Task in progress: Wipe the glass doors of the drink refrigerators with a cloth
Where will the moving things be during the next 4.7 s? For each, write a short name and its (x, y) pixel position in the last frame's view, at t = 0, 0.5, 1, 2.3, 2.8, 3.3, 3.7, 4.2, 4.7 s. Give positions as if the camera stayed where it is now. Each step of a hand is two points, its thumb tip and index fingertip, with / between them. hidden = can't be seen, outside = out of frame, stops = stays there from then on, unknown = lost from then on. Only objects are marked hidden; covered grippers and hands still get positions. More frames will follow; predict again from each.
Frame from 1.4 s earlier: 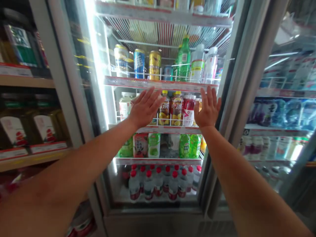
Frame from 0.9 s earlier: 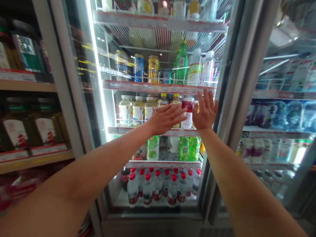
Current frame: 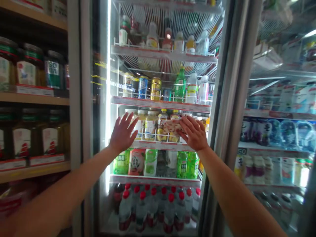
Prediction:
small beige cloth: (172, 127) (173, 135) (172, 121) (160, 145) (163, 141) (166, 135) (163, 136) (168, 136) (174, 144)
left hand: (139, 132)/(142, 120) (136, 134)/(136, 121) stops
right hand: (180, 131)/(179, 121) (179, 142)/(173, 132) (176, 137)/(169, 127) (167, 156)/(159, 146) (167, 155)/(161, 145) (168, 152)/(162, 141) (166, 154)/(159, 143) (169, 154)/(163, 143) (176, 159)/(170, 148)

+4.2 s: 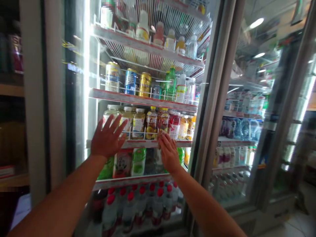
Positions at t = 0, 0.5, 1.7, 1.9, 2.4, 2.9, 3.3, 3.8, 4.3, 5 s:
small beige cloth: (161, 134) (166, 142) (164, 129) (144, 156) (138, 146) (137, 133) (142, 145) (156, 137) (167, 139) (155, 166)
right hand: (162, 152)/(157, 142) (168, 156)/(164, 146) (163, 147)/(161, 137) (154, 162)/(145, 154) (148, 154)/(139, 145) (145, 148)/(137, 138) (150, 157)/(141, 149) (161, 152)/(154, 143) (169, 155)/(164, 145) (167, 170)/(156, 166)

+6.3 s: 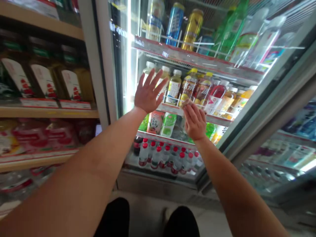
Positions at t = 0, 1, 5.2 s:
small beige cloth: (187, 105) (188, 101) (171, 122)
left hand: (164, 94)/(166, 79) (164, 95)/(166, 78) (93, 217)/(96, 208)
right hand: (186, 118)/(183, 107) (186, 119)/(183, 106) (177, 130)/(169, 124)

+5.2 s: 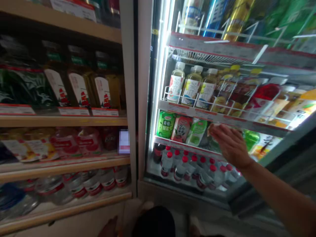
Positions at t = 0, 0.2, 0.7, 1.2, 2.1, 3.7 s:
small beige cloth: (212, 130) (193, 153) hidden hidden hidden hidden
orange Fanta bottle: hidden (122, 236) (194, 227) outside outside hidden
yellow bottle cap: hidden (122, 215) (199, 207) hidden hidden hidden
left hand: (120, 231)/(122, 220) (123, 221)/(126, 212) (214, 220)/(201, 207) unknown
right hand: (220, 140)/(211, 134) (202, 163)/(191, 159) outside/(187, 186) outside outside unknown

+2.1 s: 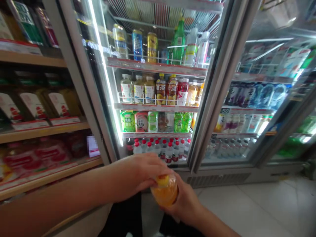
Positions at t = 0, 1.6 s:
orange Fanta bottle: (165, 191) (174, 190)
yellow bottle cap: (163, 179) (132, 152)
left hand: (157, 183)/(174, 176) (132, 162)/(136, 141)
right hand: (160, 205)/(165, 174) (177, 200)/(191, 175)

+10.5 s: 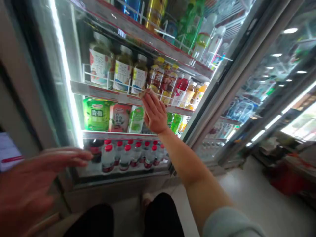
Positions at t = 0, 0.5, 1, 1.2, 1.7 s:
small beige cloth: (145, 93) (163, 86) (182, 78) (157, 107) hidden
right hand: (146, 111)/(141, 99) (161, 123)/(151, 112) (174, 101)/(176, 85) (167, 116)/(157, 106) (162, 108)/(155, 94)

